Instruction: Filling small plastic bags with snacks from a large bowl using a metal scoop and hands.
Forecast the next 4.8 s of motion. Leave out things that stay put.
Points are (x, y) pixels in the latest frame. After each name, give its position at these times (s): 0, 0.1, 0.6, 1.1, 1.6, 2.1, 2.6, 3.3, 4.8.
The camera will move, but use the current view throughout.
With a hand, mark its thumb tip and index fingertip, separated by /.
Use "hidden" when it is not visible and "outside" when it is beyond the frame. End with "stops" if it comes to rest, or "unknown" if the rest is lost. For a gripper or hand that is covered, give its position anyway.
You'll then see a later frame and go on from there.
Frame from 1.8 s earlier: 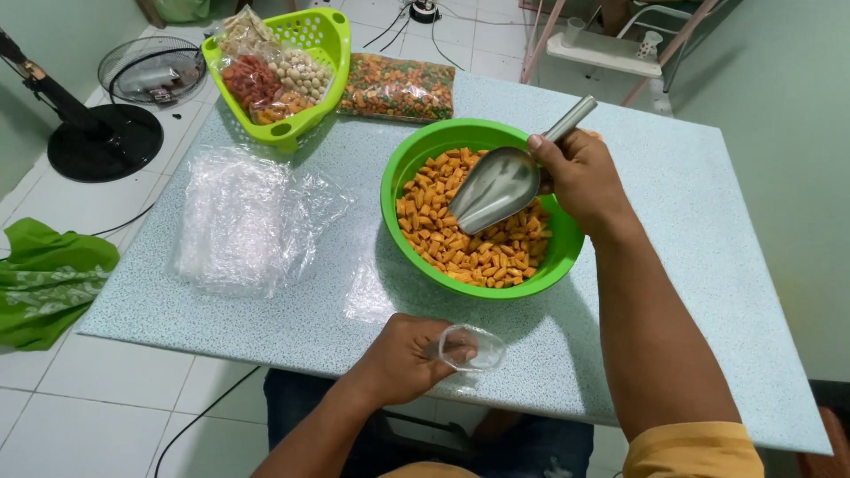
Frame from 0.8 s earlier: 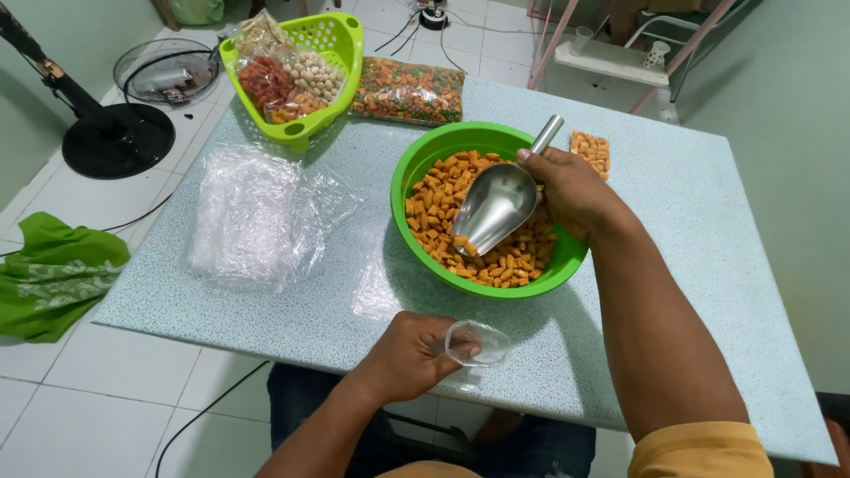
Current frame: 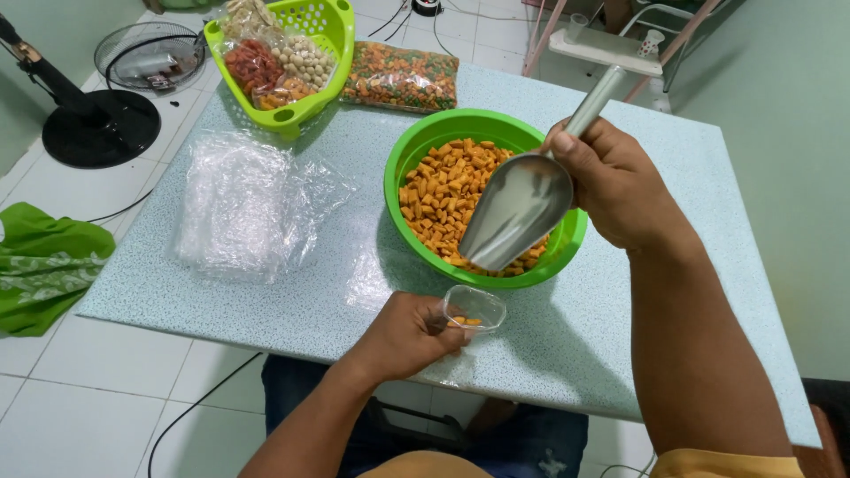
metal scoop: (526, 199) (519, 178) (471, 198) (479, 200) (517, 208) (512, 146) (489, 175) (492, 180) (489, 197)
right hand: (564, 138)/(542, 150) (564, 126)/(550, 136) (495, 146)/(489, 155) (506, 149)/(497, 162) (555, 146)/(534, 155) (563, 109)/(553, 115) (523, 136)/(518, 139) (533, 140)/(524, 148) (519, 151)/(509, 152)

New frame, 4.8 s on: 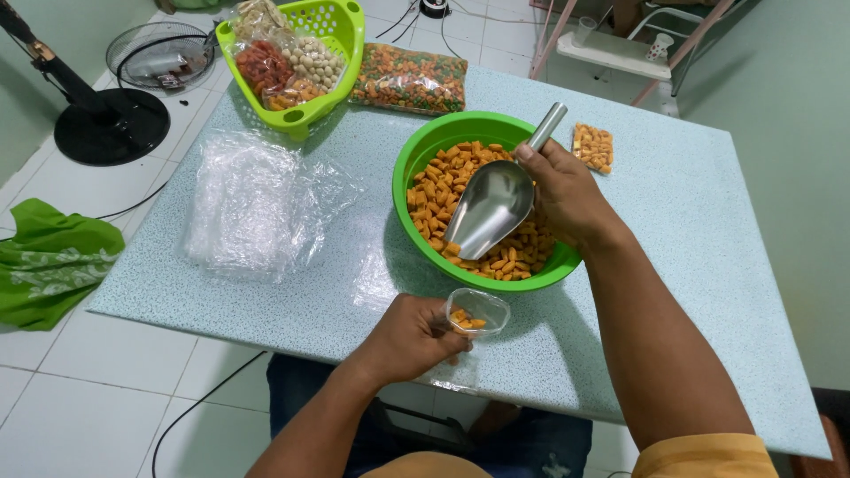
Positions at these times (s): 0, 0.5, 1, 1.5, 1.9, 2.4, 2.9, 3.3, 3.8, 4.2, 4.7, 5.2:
metal scoop: (497, 200) (499, 198) (493, 202) (499, 210) (512, 208) (523, 187) (490, 201) (486, 205) (502, 205) (501, 205) (520, 211) (513, 213)
right hand: (529, 155)/(518, 156) (529, 149)/(520, 155) (524, 151)/(514, 157) (525, 156)/(516, 163) (545, 157)/(530, 167) (570, 141)/(558, 144) (525, 148)/(514, 155) (518, 153)/(509, 160) (534, 158)/(521, 159) (535, 157)/(523, 156) (547, 161)/(535, 163) (539, 163)/(529, 167)

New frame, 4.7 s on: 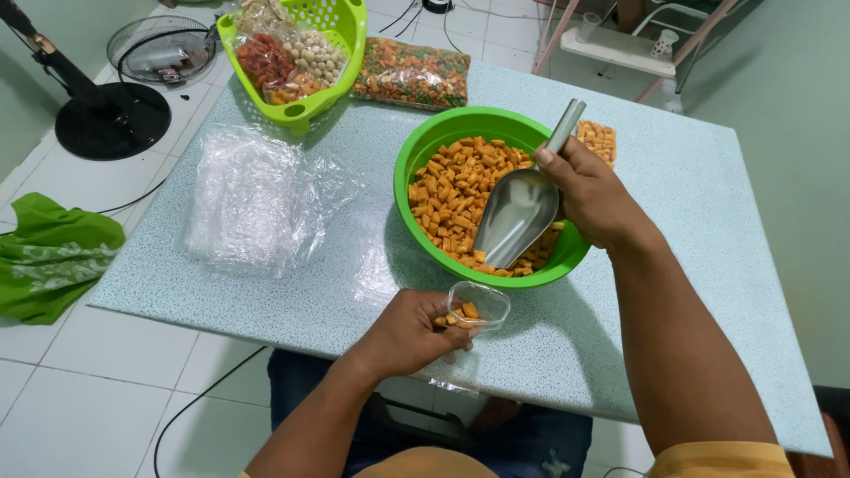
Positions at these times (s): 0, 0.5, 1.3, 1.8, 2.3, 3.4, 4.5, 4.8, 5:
metal scoop: (522, 207) (515, 208) (511, 208) (514, 208) (509, 208) (512, 210) (529, 222) (532, 181) (505, 188)
right hand: (549, 156)/(537, 158) (542, 158)/(531, 163) (536, 152)/(521, 158) (529, 153)/(512, 170) (522, 151)/(504, 169) (531, 152)/(521, 166) (554, 170)/(532, 174) (575, 129)/(560, 141) (533, 140)/(524, 151)

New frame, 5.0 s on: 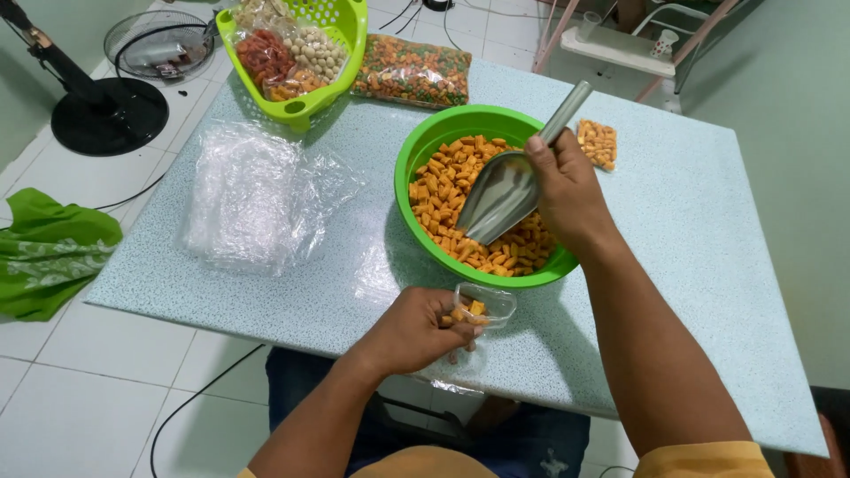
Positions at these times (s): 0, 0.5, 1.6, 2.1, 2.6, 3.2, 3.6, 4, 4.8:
metal scoop: (507, 187) (514, 198) (503, 177) (513, 202) (522, 207) (512, 202) (518, 213) (517, 211) (503, 185)
right hand: (537, 139)/(527, 150) (540, 143)/(527, 156) (530, 131)/(521, 140) (535, 151)/(523, 163) (550, 154)/(536, 162) (537, 151)/(525, 160) (534, 157)/(524, 169) (535, 155)/(523, 164) (536, 143)/(528, 148)

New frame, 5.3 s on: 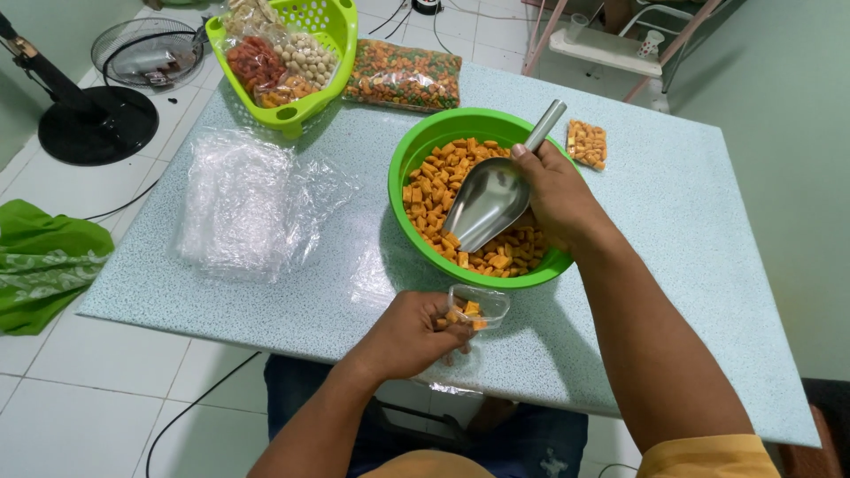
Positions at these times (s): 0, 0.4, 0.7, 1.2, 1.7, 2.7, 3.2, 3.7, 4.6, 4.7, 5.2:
metal scoop: (493, 195) (490, 202) (504, 198) (531, 202) (520, 224) (501, 204) (491, 209) (512, 206) (536, 195) (540, 198) (534, 203)
right hand: (524, 154)/(511, 157) (516, 160)/(506, 163) (535, 153)/(526, 160) (561, 150)/(546, 162) (545, 164)/(532, 175) (531, 163)/(519, 167) (510, 163)/(501, 170) (542, 154)/(528, 165) (560, 149)/(553, 156) (559, 150)/(552, 157) (555, 151)/(546, 159)

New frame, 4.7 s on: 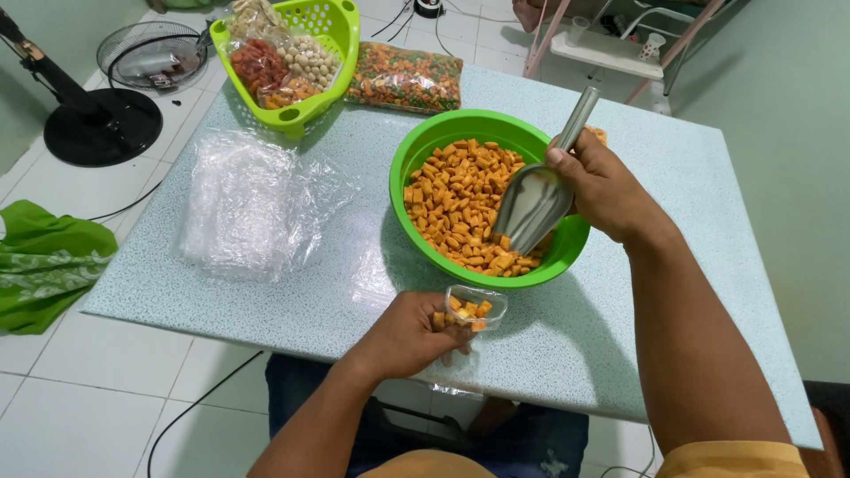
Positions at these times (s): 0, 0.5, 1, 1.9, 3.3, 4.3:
metal scoop: (538, 199) (532, 204) (527, 209) (520, 211) (524, 199) (541, 189)
right hand: (556, 151)/(549, 158) (552, 152)/(544, 161) (543, 156)/(533, 165) (548, 158)/(530, 163) (548, 152)/(534, 157) (581, 140)/(568, 144)

